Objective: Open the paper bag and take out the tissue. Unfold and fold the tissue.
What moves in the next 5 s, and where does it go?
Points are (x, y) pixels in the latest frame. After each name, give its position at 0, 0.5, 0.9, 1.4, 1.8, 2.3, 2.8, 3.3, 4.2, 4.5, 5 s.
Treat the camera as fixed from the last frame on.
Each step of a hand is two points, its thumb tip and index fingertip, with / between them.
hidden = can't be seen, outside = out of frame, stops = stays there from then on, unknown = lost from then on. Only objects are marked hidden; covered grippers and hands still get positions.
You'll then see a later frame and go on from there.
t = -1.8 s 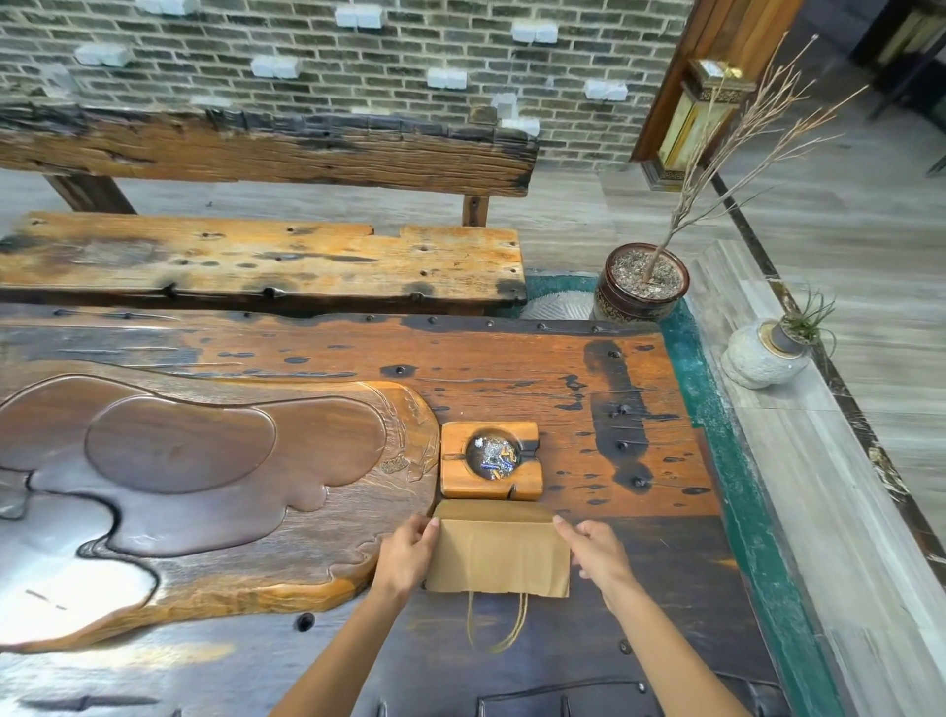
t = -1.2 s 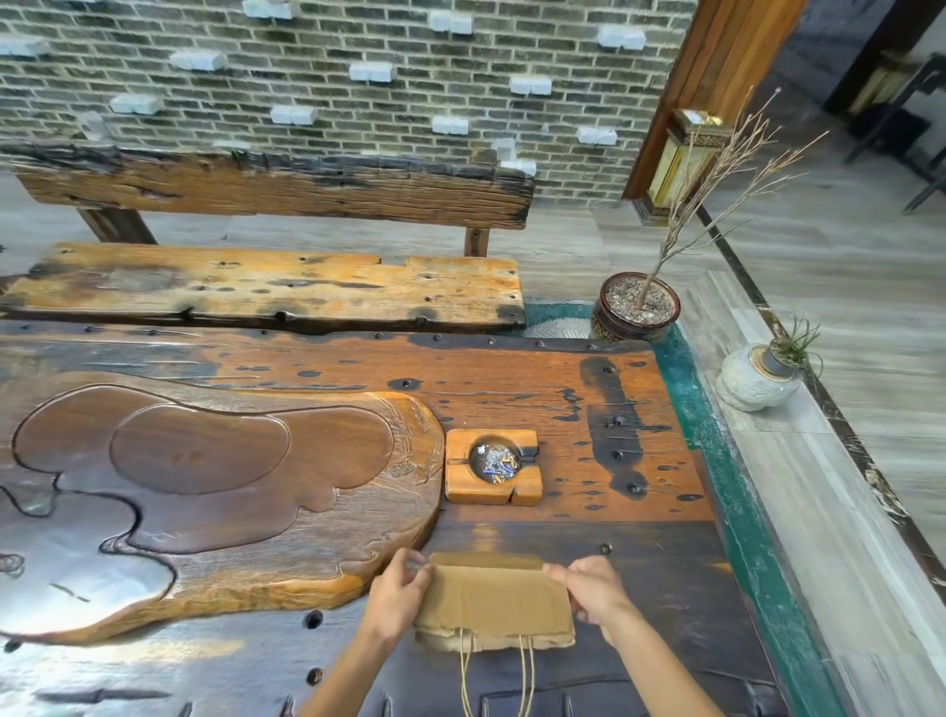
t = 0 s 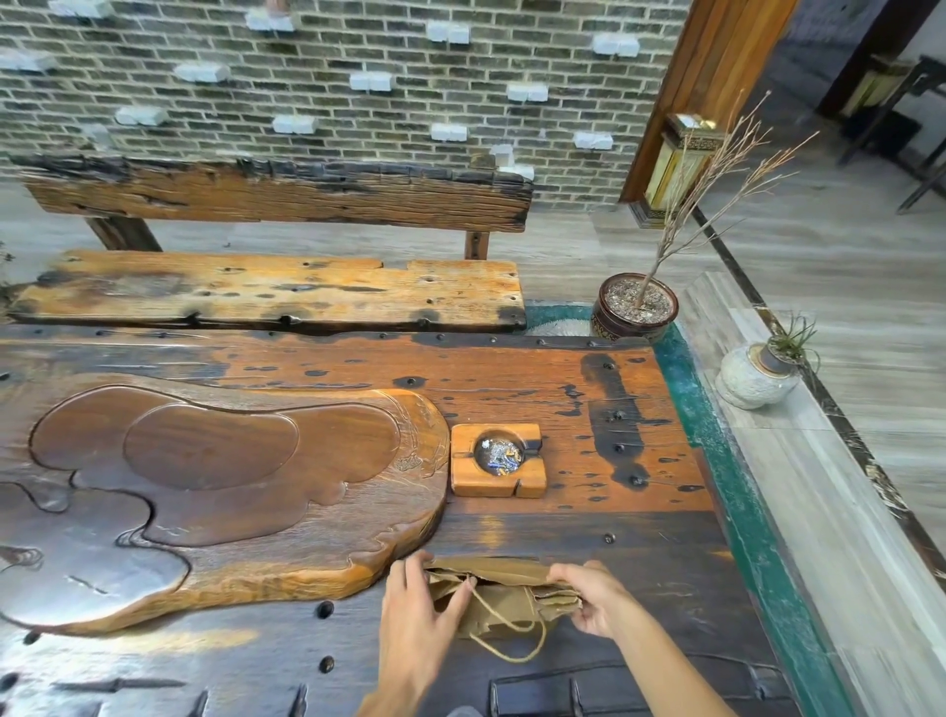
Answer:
brown paper bag: (500, 594) (500, 606) (496, 609) (490, 600) (496, 609) (503, 601) (508, 572) (513, 553) (509, 551) (516, 567) (552, 673)
white tissue: hidden hidden hidden hidden (475, 580) (475, 580) (475, 580) (487, 564) (492, 565) (529, 575) (604, 585)
left hand: (473, 580)/(436, 559) (446, 585)/(417, 546) (433, 594)/(449, 558) (426, 600)/(428, 543) (419, 593)/(416, 538) (424, 598)/(418, 538) (434, 588)/(434, 524) (442, 576)/(443, 514) (453, 575)/(454, 508) (477, 574)/(465, 512) (580, 555)/(593, 522)
right hand: (546, 587)/(565, 583) (569, 566)/(565, 600) (572, 634)/(555, 648) (491, 576)/(475, 554) (514, 572)/(487, 542) (518, 624)/(500, 537) (525, 615)/(513, 548) (529, 565)/(516, 552) (528, 559)/(537, 572) (551, 559)/(561, 567) (594, 497)/(596, 511)

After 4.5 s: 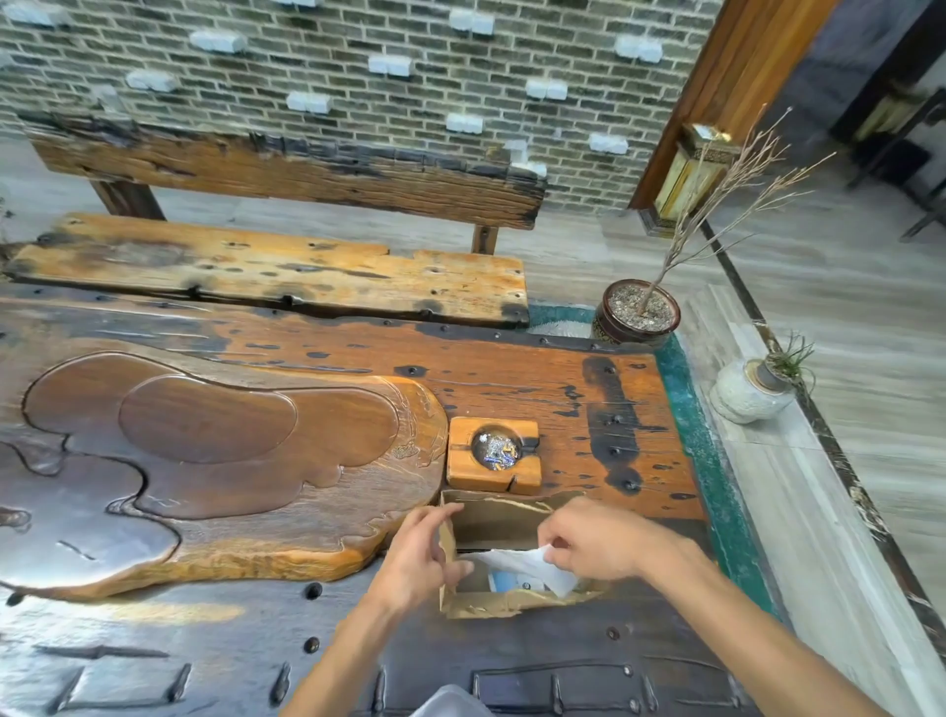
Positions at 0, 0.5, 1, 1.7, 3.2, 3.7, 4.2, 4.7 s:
brown paper bag: (517, 559) (593, 673) stops
white tissue: (529, 568) (618, 579) (556, 473) (562, 456) (575, 416) (578, 402) (576, 395) (584, 419)
left hand: (472, 565)/(463, 503) (583, 551)/(597, 519) (535, 415)/(542, 410) (533, 395)/(552, 392) (512, 365)/(527, 366) (530, 357)/(527, 341) (521, 331)/(530, 350) (559, 330)/(556, 349)
right hand: (548, 554)/(556, 563) (602, 495)/(604, 508) (651, 361)/(568, 396) (552, 409)/(537, 409) (630, 368)/(613, 342) (592, 352)/(572, 363) (602, 329)/(581, 372) (621, 335)/(594, 345)

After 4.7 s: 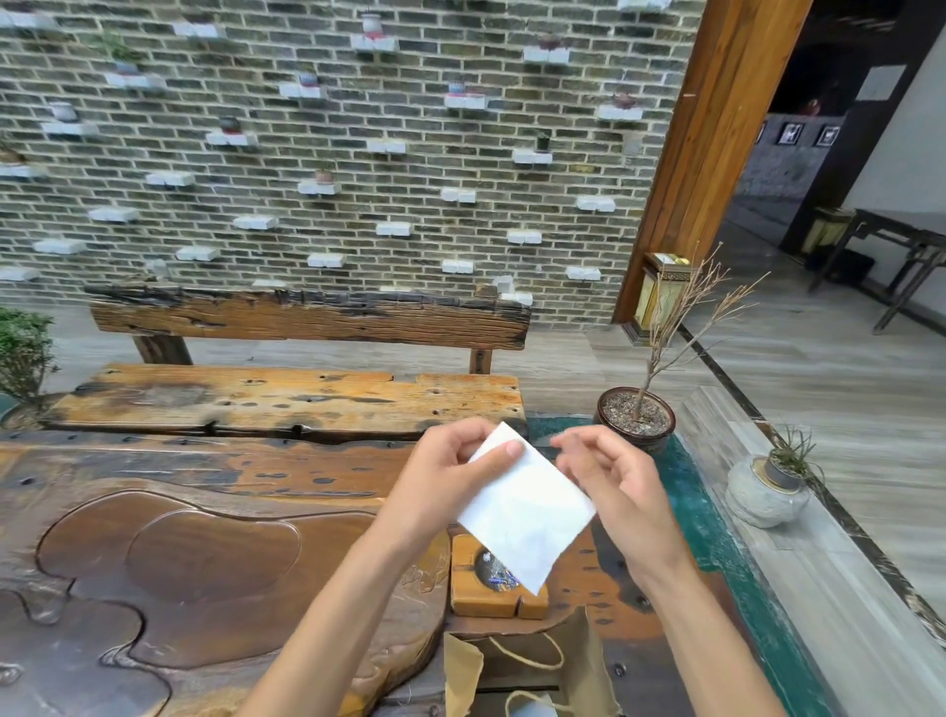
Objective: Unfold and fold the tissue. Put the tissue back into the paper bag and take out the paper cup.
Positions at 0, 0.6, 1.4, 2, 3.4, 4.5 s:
brown paper bag: (528, 670) (528, 670) (528, 670) (528, 670) (514, 676) (505, 665)
white tissue: (525, 507) (509, 488) (513, 513) (598, 562) (542, 693) (476, 707)
left hand: (517, 441)/(517, 456) (503, 447)/(513, 450) (480, 457)/(500, 485) (469, 539)/(484, 575) (424, 704)/(459, 652) (422, 690)/(435, 636)
right hand: (562, 441)/(548, 451) (523, 462)/(519, 485) (532, 456)/(511, 475) (608, 524)/(586, 530) (531, 654)/(533, 668) (475, 682)/(459, 694)

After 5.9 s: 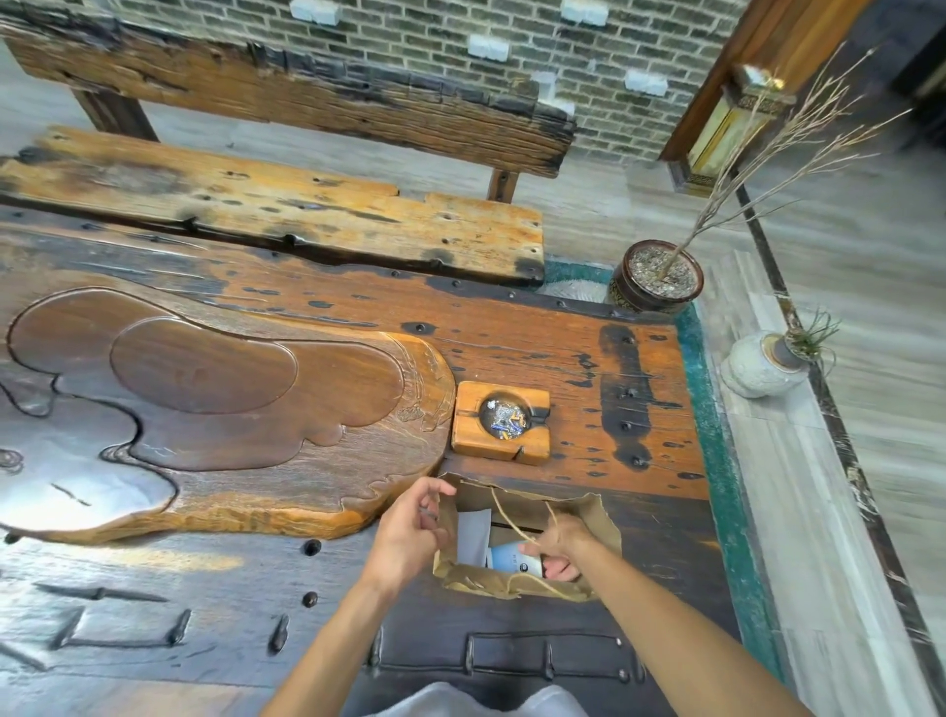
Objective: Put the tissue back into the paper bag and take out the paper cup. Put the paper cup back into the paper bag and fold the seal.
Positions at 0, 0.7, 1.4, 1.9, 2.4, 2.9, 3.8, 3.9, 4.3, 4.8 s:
brown paper bag: (525, 541) (523, 532) (533, 535) (538, 535) (546, 541) (555, 562) (536, 552) stops
blue and white paper cup: (517, 559) (506, 554) (521, 535) (535, 541) (541, 546) stops
left hand: (427, 547)/(455, 498) (431, 533)/(450, 487) (437, 533)/(458, 489) (441, 530)/(467, 489) (451, 530)/(465, 459) (465, 456)/(465, 461) (475, 492)/(467, 498) (475, 501)/(471, 506) (469, 503)/(473, 507) (465, 505)/(470, 510)
right hand: (516, 551)/(537, 559) (525, 557)/(532, 559) (538, 561)/(542, 548) (543, 559)/(547, 547) (527, 548)/(534, 550) (621, 532)/(615, 551) (604, 493)/(594, 528) (598, 494)/(593, 527) (595, 502)/(583, 533) (596, 509)/(575, 542)

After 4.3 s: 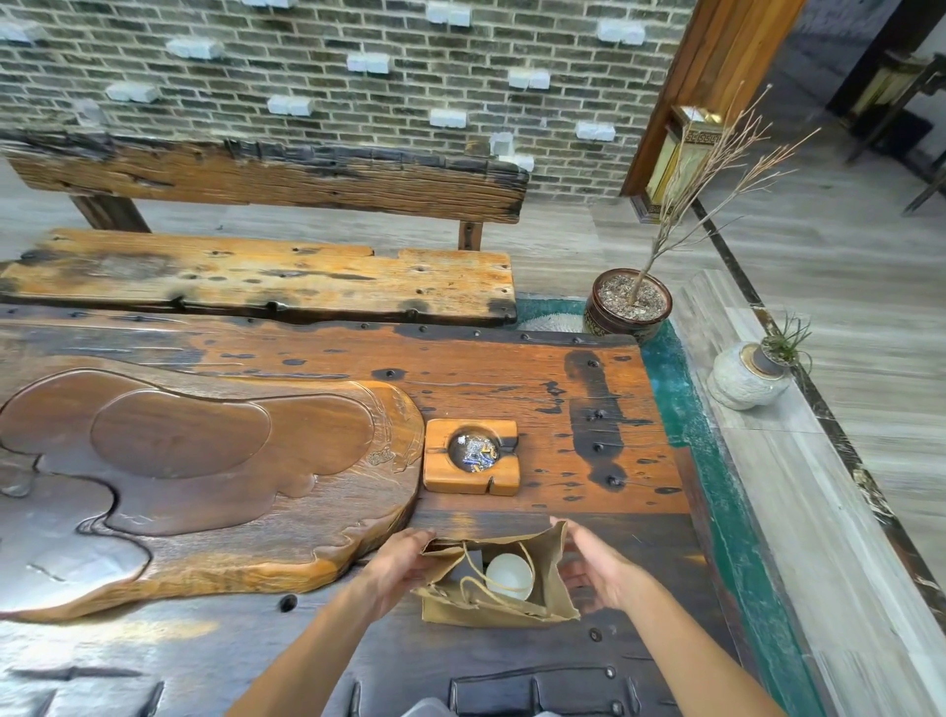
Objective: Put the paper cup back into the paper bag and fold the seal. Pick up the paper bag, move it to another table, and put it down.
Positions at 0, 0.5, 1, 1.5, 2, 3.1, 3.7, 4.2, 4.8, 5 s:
brown paper bag: (497, 578) (496, 581) (492, 586) (483, 588) (476, 581) (481, 551) (504, 376) (559, 194) (134, 287) outside
left hand: (431, 537)/(438, 541) (428, 539)/(434, 544) (435, 554)/(436, 554) (432, 574)/(439, 564) (455, 559)/(460, 551) (421, 527)/(409, 536) (419, 325)/(415, 320) (390, 74)/(385, 80) outside outside
right hand: (554, 521)/(551, 557) (559, 530)/(550, 569) (536, 556)/(542, 564) (536, 577)/(535, 561) (479, 565)/(481, 557) (533, 538)/(545, 531) (586, 347)/(606, 337) (704, 132)/(726, 135) (368, 136)/(404, 129) (43, 153)/(48, 144)

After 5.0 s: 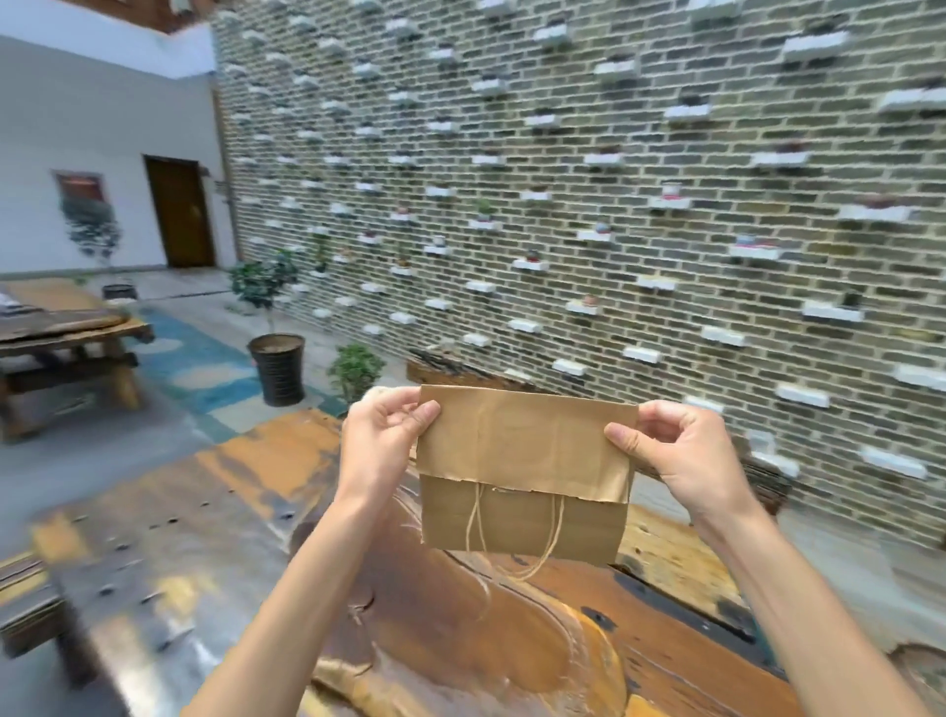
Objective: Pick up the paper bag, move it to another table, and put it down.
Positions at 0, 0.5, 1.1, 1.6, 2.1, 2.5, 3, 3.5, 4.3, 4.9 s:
brown paper bag: (526, 475) (261, 424) (119, 402) (142, 364) (168, 380) (183, 402) (202, 438) (217, 469) stops
left hand: (433, 403)/(430, 394) (176, 372)/(175, 360) (32, 368)/(31, 358) (90, 341)/(89, 336) (137, 363)/(137, 358) (171, 389)/(166, 386) (195, 424)/(197, 421) (206, 456)/(209, 457) (214, 464)/(219, 464) (212, 463)/(217, 462)
right hand: (604, 433)/(617, 435) (331, 383)/(334, 375) (185, 367)/(189, 362) (189, 347)/(193, 344) (209, 371)/(209, 366) (214, 397)/(217, 393) (224, 440)/(230, 438) (228, 478)/(238, 477) (225, 473)/(229, 472) (234, 482)/(237, 479)

